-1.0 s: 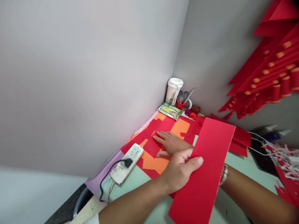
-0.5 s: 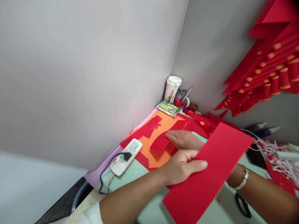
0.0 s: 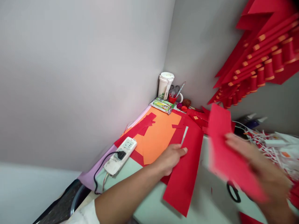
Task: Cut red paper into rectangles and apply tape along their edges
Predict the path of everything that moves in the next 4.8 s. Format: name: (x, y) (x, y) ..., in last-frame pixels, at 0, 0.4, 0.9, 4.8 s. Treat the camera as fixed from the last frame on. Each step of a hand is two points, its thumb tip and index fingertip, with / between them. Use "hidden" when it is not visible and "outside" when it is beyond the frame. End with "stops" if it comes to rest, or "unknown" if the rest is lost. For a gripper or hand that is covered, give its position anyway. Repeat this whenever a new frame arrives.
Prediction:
long red paper strips stack: (186, 171) (182, 172) (185, 168) (194, 174)
bunch of red paper offcuts: (229, 156) (215, 124) stops
left hand: (191, 149)/(191, 154) (197, 153)/(195, 154) (204, 155)/(202, 154) (207, 206)/(209, 206)
right hand: (228, 166)/(212, 154) (203, 184)/(189, 174) (203, 166)/(200, 164) unknown

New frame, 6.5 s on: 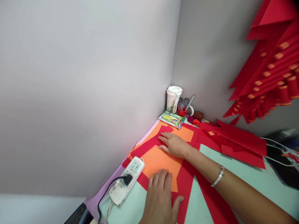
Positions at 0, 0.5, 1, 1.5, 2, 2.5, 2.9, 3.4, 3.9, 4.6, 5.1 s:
large red paper sheet: (185, 180) (185, 180) (185, 180) (185, 180) (185, 180) (185, 180) (185, 180) (192, 169) (193, 176) (191, 168) (192, 162)
narrow notched red paper scrap: (152, 142) (152, 141) (153, 137) (156, 134) stops
left hand: (178, 196)/(173, 176) (173, 193)/(172, 177) (175, 193)/(173, 178) (179, 195)/(173, 176) (174, 193)/(172, 171) (190, 197)/(185, 172) (190, 191)/(185, 170) (182, 175)/(183, 183) (180, 170)/(179, 182) (177, 170)/(176, 167) (187, 183)/(186, 176)
right hand: (160, 147)/(159, 138) (165, 145)/(163, 141) (172, 137)/(168, 135) (166, 150)/(161, 146) (187, 167)/(183, 156) (211, 185)/(205, 169) (217, 188)/(209, 172) (203, 168)/(196, 159) (208, 169)/(201, 162) (188, 170)/(190, 179) (183, 167)/(180, 172)

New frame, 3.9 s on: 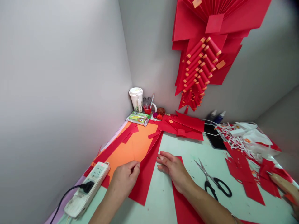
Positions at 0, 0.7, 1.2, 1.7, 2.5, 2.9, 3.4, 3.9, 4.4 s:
large red paper sheet: (148, 166) (150, 159) (151, 155) (152, 157) (148, 162) (149, 163) (152, 159) stops
left hand: (137, 165)/(138, 175) (137, 165)/(139, 163) (146, 174)/(149, 168) (140, 182)/(146, 164) (135, 174)/(142, 159) (134, 174)/(142, 158) (141, 175)/(146, 164) (141, 174)/(143, 162) (139, 172)/(143, 163)
right hand: (161, 156)/(160, 153) (148, 163)/(149, 169) (145, 162)/(144, 166) (147, 162)/(145, 168) (150, 162)/(148, 170) (148, 173)/(146, 173) (146, 179)/(144, 177) (147, 178)/(145, 175) (147, 184)/(146, 179)

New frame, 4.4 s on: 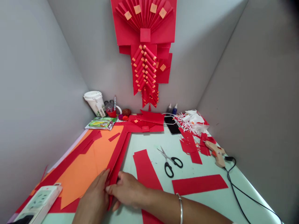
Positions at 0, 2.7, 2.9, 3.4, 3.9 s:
left hand: (102, 184)/(107, 173) (108, 189)/(111, 175) stops

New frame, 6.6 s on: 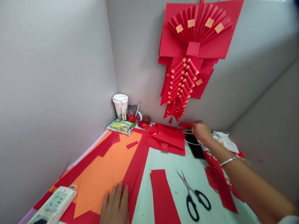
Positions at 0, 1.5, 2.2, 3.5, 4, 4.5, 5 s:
bunch of red paper offcuts: (168, 138) (167, 140) (182, 146) (127, 154) stops
stack of small red rectangles with orange edges: hidden hidden hidden (166, 143) (169, 142) (151, 174) (148, 181)
thin red paper strip: (185, 125) hidden (161, 130) stops
right hand: (189, 128)/(189, 125) (180, 142)/(178, 143) (198, 152)/(199, 148) (164, 146)/(165, 138) (170, 147)/(168, 143) (165, 188)/(152, 180) (158, 196)/(148, 188)

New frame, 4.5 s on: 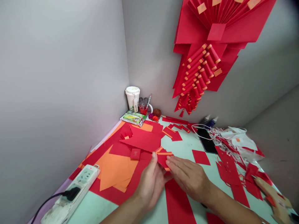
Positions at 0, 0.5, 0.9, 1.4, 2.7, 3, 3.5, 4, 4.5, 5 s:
stack of small red rectangles with orange edges: (164, 160) (161, 165) (167, 169) (170, 164) (163, 164) (166, 165) (166, 167) stops
small red rectangle with orange edges: (169, 132) (169, 132) (169, 132) (169, 132) (170, 161) (167, 163) (167, 166) (167, 167) hidden hidden
small plain red paper square: (177, 136) (177, 136) (177, 136) (177, 136) (177, 136) (177, 136) (174, 135) (178, 139) (170, 167) (169, 169)
left hand: (157, 151)/(173, 152) (163, 154)/(174, 157) (168, 162)/(177, 165) (160, 153)/(177, 158) (157, 151)/(172, 157) (157, 152)/(175, 158) (160, 153)/(177, 167) (160, 152)/(176, 165) (162, 154)/(178, 162) (161, 154)/(179, 163)
right hand: (176, 174)/(166, 165) (170, 179)/(162, 172) (170, 189)/(166, 153) (171, 178)/(168, 150) (174, 170)/(169, 150) (170, 175)/(166, 155) (174, 134)/(173, 130) (179, 133)/(179, 132) (176, 158)/(176, 157) (172, 176)/(170, 154)

